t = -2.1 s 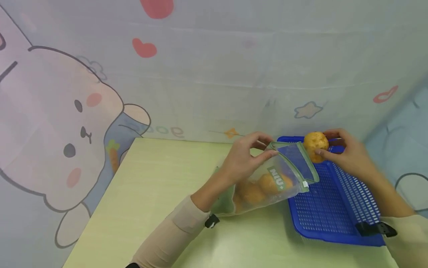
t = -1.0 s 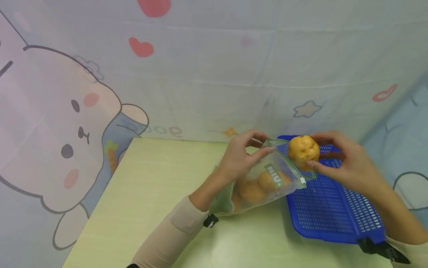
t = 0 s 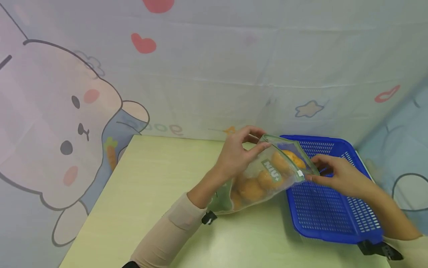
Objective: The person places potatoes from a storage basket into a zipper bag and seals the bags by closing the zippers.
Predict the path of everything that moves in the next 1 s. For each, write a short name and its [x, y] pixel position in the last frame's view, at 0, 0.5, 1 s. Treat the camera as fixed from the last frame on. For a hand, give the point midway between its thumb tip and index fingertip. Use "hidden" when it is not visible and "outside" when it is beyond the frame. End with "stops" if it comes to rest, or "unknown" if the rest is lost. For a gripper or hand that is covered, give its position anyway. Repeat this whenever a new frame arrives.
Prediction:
clear zipper bag with green seal: [261, 176] [266, 166] hidden
round yellow potato: [287, 162] [281, 148] hidden
left hand: [263, 140] [241, 122] unknown
right hand: [299, 170] [307, 148] unknown

